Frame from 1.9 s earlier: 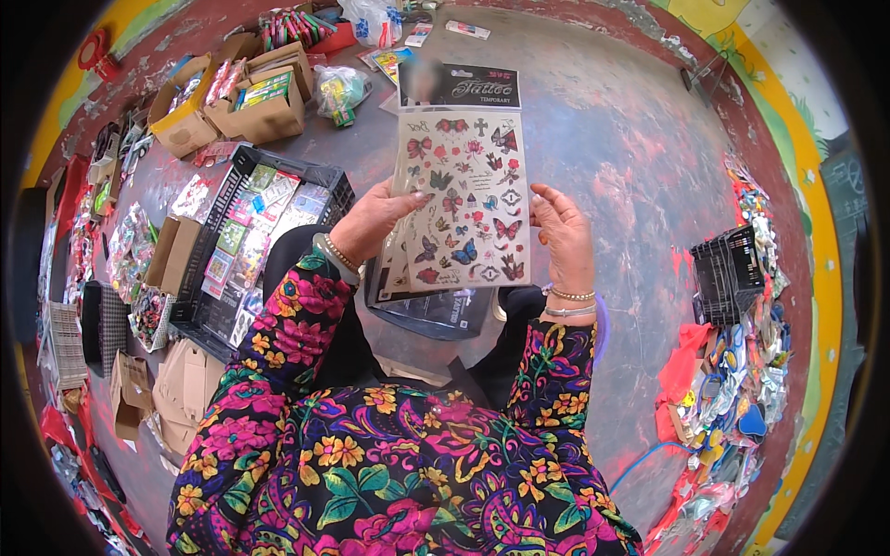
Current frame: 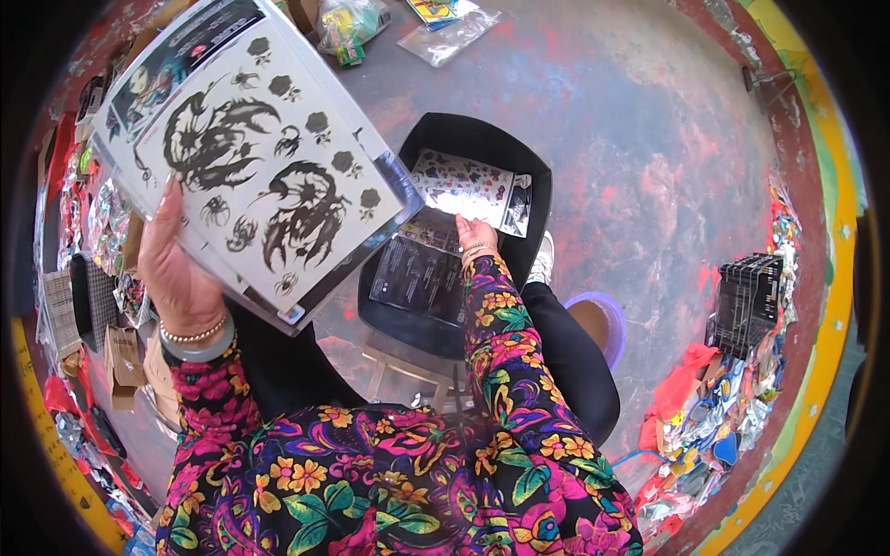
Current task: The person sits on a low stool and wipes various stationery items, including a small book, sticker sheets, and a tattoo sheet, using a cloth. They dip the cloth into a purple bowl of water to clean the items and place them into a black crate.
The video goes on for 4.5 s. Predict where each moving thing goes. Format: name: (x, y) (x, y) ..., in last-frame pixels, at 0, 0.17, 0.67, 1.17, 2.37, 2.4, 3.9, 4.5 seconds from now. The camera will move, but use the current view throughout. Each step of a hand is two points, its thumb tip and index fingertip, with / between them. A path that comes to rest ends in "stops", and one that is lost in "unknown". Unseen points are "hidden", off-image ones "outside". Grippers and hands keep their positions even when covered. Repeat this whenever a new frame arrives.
grey-purple cloth: hidden hidden hidden hidden hidden hidden (410, 153) (347, 212)
black scorpion tattoo sheets: (250, 164) (254, 168) (256, 168) (264, 164) (416, 212) (420, 218) (410, 270) (364, 136)
left hand: (175, 184)/(197, 146) (169, 196)/(191, 155) (171, 198)/(192, 157) (171, 199)/(193, 159) (334, 192)/(374, 163) (336, 196)/(378, 166) (416, 247)/(443, 229) (328, 144)/(354, 137)
right hand: (476, 218)/(473, 212) (474, 222)/(470, 218) (476, 226)/(457, 226) (459, 228)/(457, 231) (505, 182)/(484, 162) (498, 186)/(477, 167) (403, 205)/(408, 146) (361, 261)/(348, 219)

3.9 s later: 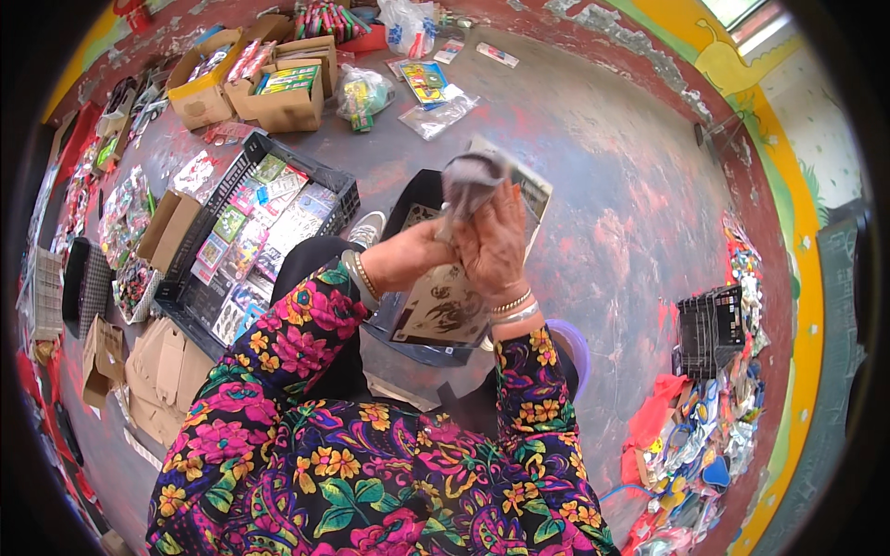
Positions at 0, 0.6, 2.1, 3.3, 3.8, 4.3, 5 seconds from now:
grey-purple cloth: (470, 182) (407, 225) hidden hidden hidden hidden hidden
black scorpion tattoo sheets: (456, 271) (425, 171) (475, 218) (466, 213) (478, 227) stops
left hand: (464, 252)/(482, 242) (398, 172)/(416, 171) (423, 206)/(445, 198) (439, 204)/(452, 194) (439, 201)/(455, 203) (432, 193)/(450, 204) (437, 198)/(452, 205)
right hand: (461, 218)/(469, 177) (410, 268)/(408, 230) (524, 222)/(508, 208) (510, 224)/(527, 200) (536, 224)/(528, 213) stops

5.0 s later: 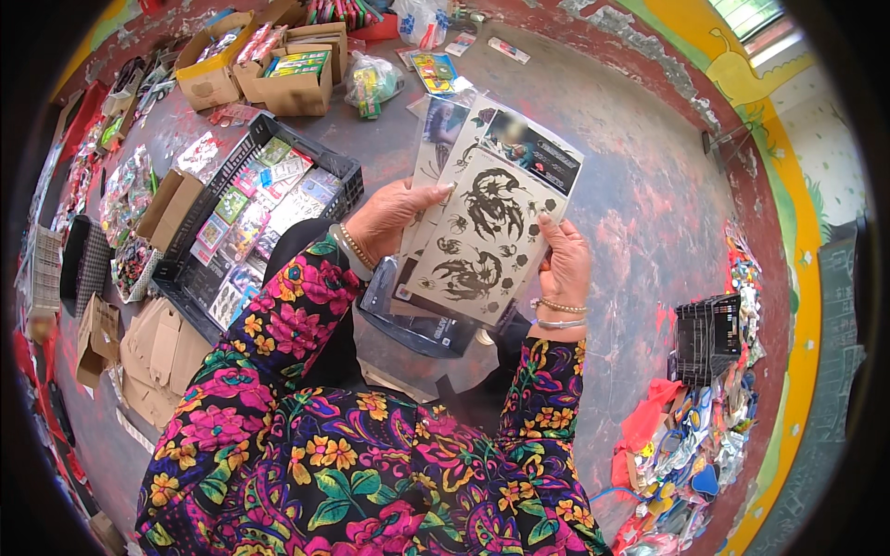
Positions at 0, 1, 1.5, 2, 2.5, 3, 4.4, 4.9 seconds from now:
black scorpion tattoo sheets: (491, 217) (551, 207) (523, 214) (434, 275) (429, 294) (430, 294) (469, 297) (469, 297)
tattoo sheet with large butterflies: (439, 142) (416, 165) (364, 133) (382, 151) (386, 157) (381, 164) (496, 215) (487, 191)
left hand: (446, 186)/(461, 194) (387, 135)/(408, 129) (318, 107)/(329, 97) (329, 108)/(345, 95) (327, 105)/(342, 95) (320, 110)/(344, 97) (465, 178)/(487, 189) (442, 152)/(482, 161)
right hand: (547, 216)/(541, 208) (600, 232)/(601, 222) (540, 239)/(547, 222) (442, 298)/(448, 288) (434, 321)/(433, 317) (438, 322)/(431, 319) (547, 217)/(530, 211) (499, 227)/(495, 188)

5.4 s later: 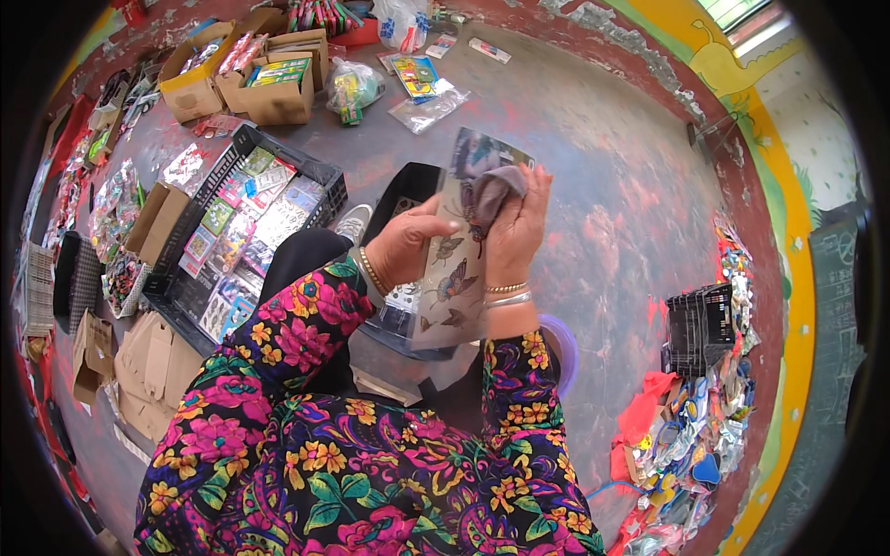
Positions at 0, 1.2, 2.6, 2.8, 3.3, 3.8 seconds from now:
grey-purple cloth: (489, 193) (452, 197) (517, 192) (482, 189) (487, 190) (501, 199)
tattoo sheet with large butterflies: (462, 243) (462, 221) (463, 192) (444, 172) (424, 151) (412, 142)
left hand: (454, 221)/(474, 206) (416, 242)/(448, 222) (430, 194)/(458, 196) (424, 179)/(455, 179) (389, 153)/(424, 145) (374, 145)/(407, 136)
right hand: (517, 189)/(526, 166) (437, 201)/(444, 164) (525, 182)/(534, 172) (486, 193)/(504, 168) (470, 201)/(489, 168) (499, 198)/(500, 178)

